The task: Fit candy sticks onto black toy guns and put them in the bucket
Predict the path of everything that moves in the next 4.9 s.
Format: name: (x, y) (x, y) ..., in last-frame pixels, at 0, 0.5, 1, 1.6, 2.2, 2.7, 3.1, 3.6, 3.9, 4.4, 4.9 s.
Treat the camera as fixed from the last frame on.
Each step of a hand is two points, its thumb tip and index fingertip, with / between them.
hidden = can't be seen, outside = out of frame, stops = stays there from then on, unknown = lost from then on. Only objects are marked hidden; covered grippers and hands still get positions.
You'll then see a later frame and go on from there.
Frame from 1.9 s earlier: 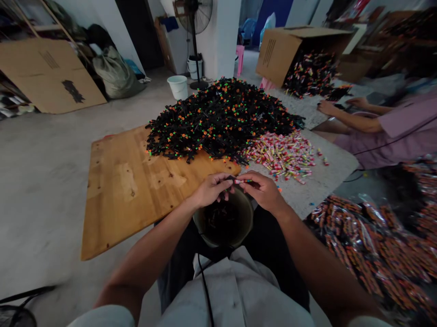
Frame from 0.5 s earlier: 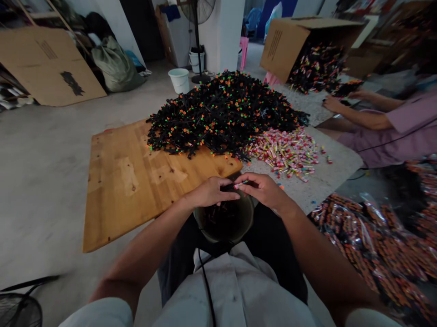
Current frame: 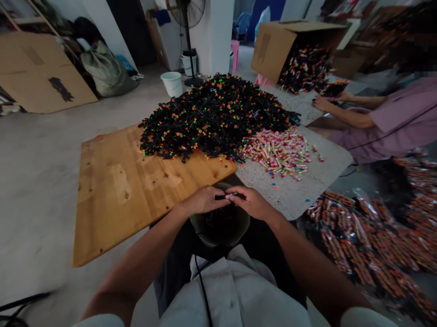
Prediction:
black toy gun: hidden hidden (229, 156) (204, 168) (212, 167) (213, 169) (213, 168) (211, 169) (211, 168) (212, 170) (210, 174)
left hand: (230, 202)/(225, 204) (234, 160)/(240, 154) (229, 161)/(233, 153) (206, 168)/(208, 164) (212, 164)/(212, 160) (213, 164)/(213, 161) (215, 165)/(213, 162) (214, 166)/(212, 164) (212, 164)/(211, 162) (216, 167)/(215, 166) (210, 169)/(209, 170)
right hand: (229, 197)/(225, 193) (271, 173)/(274, 170) (266, 173)/(266, 169) (267, 169)/(269, 169) (223, 185)/(222, 183) (222, 186)/(221, 185) (223, 186)/(224, 183) (224, 186)/(223, 184) (224, 186)/(223, 183) (224, 189)/(224, 187) (230, 185)/(231, 186)

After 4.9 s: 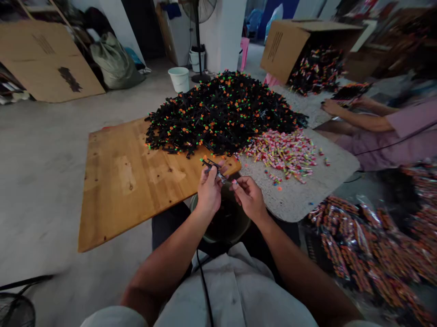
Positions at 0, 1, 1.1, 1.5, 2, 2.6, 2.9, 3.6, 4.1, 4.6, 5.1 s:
black toy gun: (214, 171) (224, 192) (224, 192) (223, 193) (223, 196) (224, 199) (227, 201) (225, 202) (224, 207) hidden hidden
pink candy stick: (234, 183) (238, 188) (237, 189) (234, 189) (231, 190) (232, 194) (235, 195) (234, 198) (232, 206) hidden hidden
left hand: (215, 166)/(214, 167) (228, 195)/(232, 192) (229, 193)/(232, 193) (231, 200)/(227, 198) (230, 202)/(228, 201) (235, 207)/(226, 208) (237, 207)/(230, 208) (233, 209)/(227, 209) (230, 210)/(226, 209) (226, 163)/(227, 163) (233, 155)/(231, 149)
right hand: (234, 183)/(236, 184) (238, 180)/(237, 188) (237, 181)/(236, 191) (233, 187)/(232, 190) (229, 189)/(227, 192) (230, 194)/(227, 195) (236, 194)/(231, 195) (232, 197)/(229, 199) (228, 207)/(230, 212) (273, 176)/(275, 174) (270, 173)/(270, 174)

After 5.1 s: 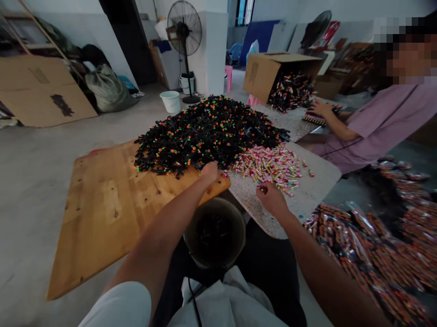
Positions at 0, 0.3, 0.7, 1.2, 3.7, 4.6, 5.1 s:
black toy gun: (221, 169) (210, 179) (206, 189) (209, 191) hidden hidden hidden
pink candy stick: (262, 188) (243, 196) (223, 200) (224, 201) hidden hidden hidden
black toy gun: hidden hidden hidden hidden hidden (213, 197) (217, 206)
pink candy stick: hidden hidden hidden hidden (245, 175) (224, 193) (228, 208)
left hand: (222, 172)/(220, 167) (216, 182)/(215, 181) (210, 188)/(211, 188) (213, 188)/(212, 188) unknown
right hand: (258, 189)/(259, 190) (242, 191)/(243, 193) (222, 203)/(220, 202) (223, 206)/(221, 204) (241, 177)/(240, 178) (225, 194)/(221, 193) (231, 210)/(226, 209)

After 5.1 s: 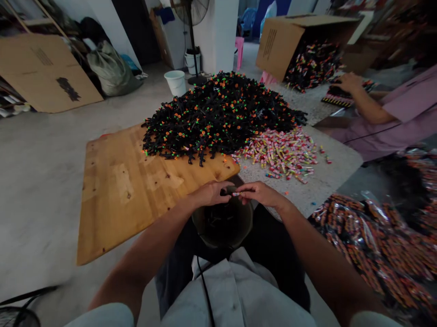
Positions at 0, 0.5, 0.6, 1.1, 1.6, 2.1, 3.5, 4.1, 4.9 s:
black toy gun: hidden (200, 156) (202, 162) (213, 169) (219, 171) (219, 171) (218, 182) hidden hidden
pink candy stick: hidden hidden hidden (241, 176) (238, 176) (238, 180) (235, 189) (246, 197) hidden
black toy gun: hidden hidden hidden hidden hidden hidden hidden (198, 161) (192, 172)
left hand: (231, 200)/(235, 188) (204, 158)/(200, 156) (204, 159)/(202, 159) (215, 165)/(218, 168) (220, 167)/(223, 168) (223, 169)/(224, 171) (222, 178)/(222, 180) (206, 168)/(205, 173) (198, 174)/(196, 171)
right hand: (240, 195)/(235, 194) (269, 177)/(269, 174) (270, 177)/(270, 174) (244, 172)/(247, 172) (237, 176)/(238, 174) (239, 177)/(240, 177) (235, 190)/(231, 187) (246, 194)/(244, 193) (247, 163)/(248, 161)

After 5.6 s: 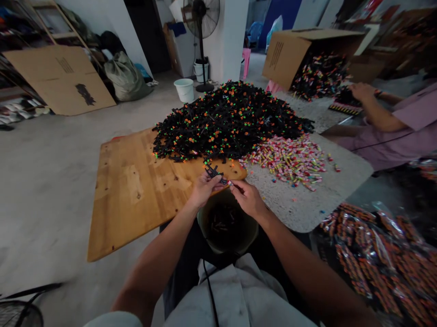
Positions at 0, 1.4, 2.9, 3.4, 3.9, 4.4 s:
pink candy stick: (231, 183) (242, 196) hidden hidden hidden hidden
black toy gun: hidden hidden (207, 159) (220, 169) stops
pink candy stick: hidden hidden (249, 172) (233, 179) stops
right hand: (230, 186)/(227, 184) (241, 197)/(239, 204) (247, 170)/(246, 169) (233, 180)/(229, 179) (233, 182)/(230, 182) (232, 183)/(231, 185)

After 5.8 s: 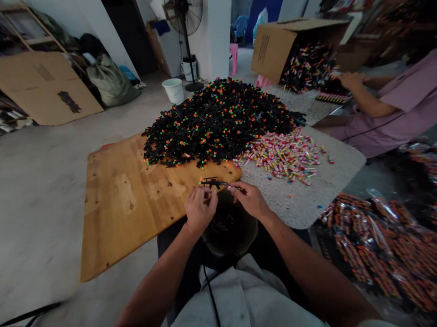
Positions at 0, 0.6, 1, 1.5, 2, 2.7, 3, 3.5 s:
black toy gun: (213, 183) (222, 197) (223, 220) hidden hidden hidden hidden hidden
pink candy stick: (231, 187) (227, 199) (232, 222) hidden hidden hidden hidden hidden
black toy gun: hidden hidden hidden (199, 159) (189, 168) (217, 191) (218, 194) (218, 195)
pink candy stick: hidden hidden hidden hidden (251, 172) (229, 193) (231, 191) (233, 191)
left hand: (218, 190)/(214, 193) (228, 203)/(223, 203) (224, 202)/(223, 199) (207, 160)/(199, 156) (197, 171)/(193, 166) (225, 196)/(214, 191) (226, 201)/(215, 191) (228, 202)/(213, 192)
right hand: (229, 188)/(227, 188) (226, 199)/(224, 198) (231, 206)/(230, 207) (246, 160)/(252, 155) (248, 174)/(248, 172) (227, 193)/(223, 186) (231, 192)/(229, 189) (231, 192)/(230, 191)

